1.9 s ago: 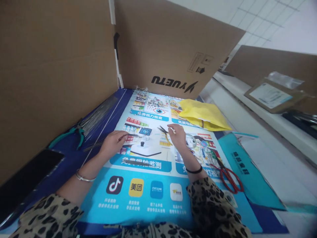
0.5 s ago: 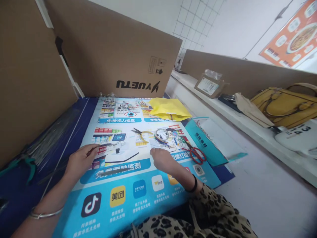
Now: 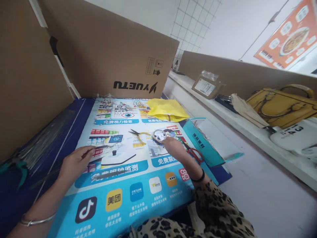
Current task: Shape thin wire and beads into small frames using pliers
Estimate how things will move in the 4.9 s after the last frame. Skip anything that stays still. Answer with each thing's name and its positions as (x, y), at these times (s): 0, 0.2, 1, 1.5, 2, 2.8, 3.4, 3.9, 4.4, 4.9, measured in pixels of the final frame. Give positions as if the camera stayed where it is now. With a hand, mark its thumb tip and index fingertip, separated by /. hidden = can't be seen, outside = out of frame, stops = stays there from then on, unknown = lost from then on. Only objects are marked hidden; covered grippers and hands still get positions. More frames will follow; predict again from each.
right hand: (165, 144)/(164, 145) (166, 142)/(163, 142) (165, 141)/(162, 142) (162, 141)/(161, 142) (162, 142)/(160, 144) (165, 141)/(161, 142) (164, 143)/(162, 143) (164, 141)/(162, 142) (164, 140)/(161, 140) (165, 140)/(161, 139)

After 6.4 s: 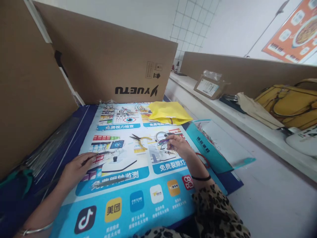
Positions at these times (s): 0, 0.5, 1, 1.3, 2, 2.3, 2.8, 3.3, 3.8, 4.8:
small purple wire piece: (163, 141) (157, 127) (159, 129) stops
right hand: (170, 140)/(168, 139) (160, 128)/(158, 127) (167, 143)/(166, 145) (166, 151)/(163, 150) (168, 154)/(165, 156) (176, 148)/(172, 148) (178, 150)/(171, 147) unknown

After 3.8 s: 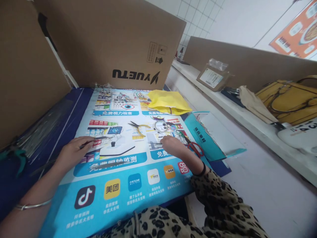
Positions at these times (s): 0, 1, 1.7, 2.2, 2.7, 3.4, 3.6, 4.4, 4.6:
right hand: (164, 146)/(162, 144) (167, 140)/(162, 138) (168, 142)/(169, 145) (167, 150)/(168, 149) unknown

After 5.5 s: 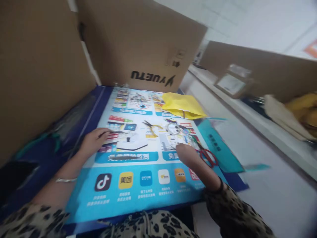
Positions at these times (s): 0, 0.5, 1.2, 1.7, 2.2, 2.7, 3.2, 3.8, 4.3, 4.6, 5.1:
bundle of thin metal wires: (109, 132) (82, 121) hidden hidden hidden hidden hidden hidden hidden hidden hidden
bundle of short dark wires: (124, 158) (124, 158) (124, 158) (125, 162) (125, 150) (123, 148) (99, 143) (95, 143) (122, 148) (128, 148) (123, 145)
left hand: (109, 133)/(111, 132) (84, 124)/(89, 120) (118, 162)/(123, 156) (121, 159)/(124, 161) (125, 154)/(126, 154) (126, 153)/(128, 157) (110, 145)/(113, 144) (109, 146)/(113, 144) (126, 152)/(128, 157) (129, 153)/(131, 158) (127, 150)/(129, 151)
right hand: (181, 151)/(178, 152) (177, 148)/(178, 151) (174, 147)/(176, 149) (161, 147)/(164, 150) (154, 150)/(154, 152) (150, 154)/(148, 153) (141, 155)/(140, 158) (141, 151)/(138, 151) (137, 156)/(135, 158) (134, 155)/(133, 158) (131, 156)/(127, 157)

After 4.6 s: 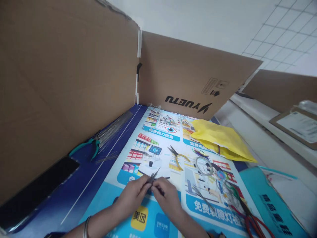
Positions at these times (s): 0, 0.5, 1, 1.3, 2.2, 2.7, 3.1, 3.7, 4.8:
bundle of short dark wires: (152, 178) (147, 173) (152, 175) (148, 183) (146, 184) (152, 182) (155, 195) (143, 195) (146, 194)
left hand: (150, 183)/(151, 188) (149, 178)/(151, 180) (148, 178)/(151, 183) (152, 187)/(156, 189) (153, 190)/(157, 191) (150, 186)/(150, 193) (146, 192)/(144, 191) (146, 200)/(147, 191) (147, 201)/(148, 193)
right hand: (154, 186)/(153, 190) (151, 186)/(147, 186) (171, 179)/(166, 163) (150, 187)/(146, 181) (148, 189)/(144, 185) (153, 188)/(150, 177) (175, 204)/(173, 202) (159, 154)/(157, 153) (168, 133)/(167, 132)

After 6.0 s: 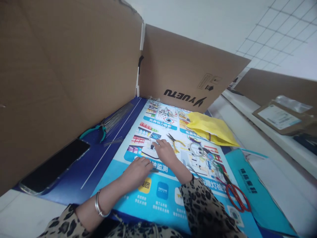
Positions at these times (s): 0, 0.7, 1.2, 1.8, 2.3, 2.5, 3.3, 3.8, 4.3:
bundle of short dark wires: (149, 169) (152, 175) (155, 173) (149, 176) stops
left hand: (150, 171)/(150, 171) (150, 174)/(151, 176) (153, 174)/(153, 174) (154, 148)/(155, 137) (153, 148)/(155, 137) (153, 148)/(155, 137) (152, 145)/(153, 134) (145, 135)/(146, 135) (152, 144)/(153, 143)
right hand: (157, 149)/(152, 143) (155, 177)/(156, 178) (159, 173)/(158, 174) (155, 160)/(158, 146) (156, 157)/(160, 144) (157, 155)/(160, 143) (159, 157)/(159, 149) (149, 181)/(151, 179) (154, 173)/(153, 173)

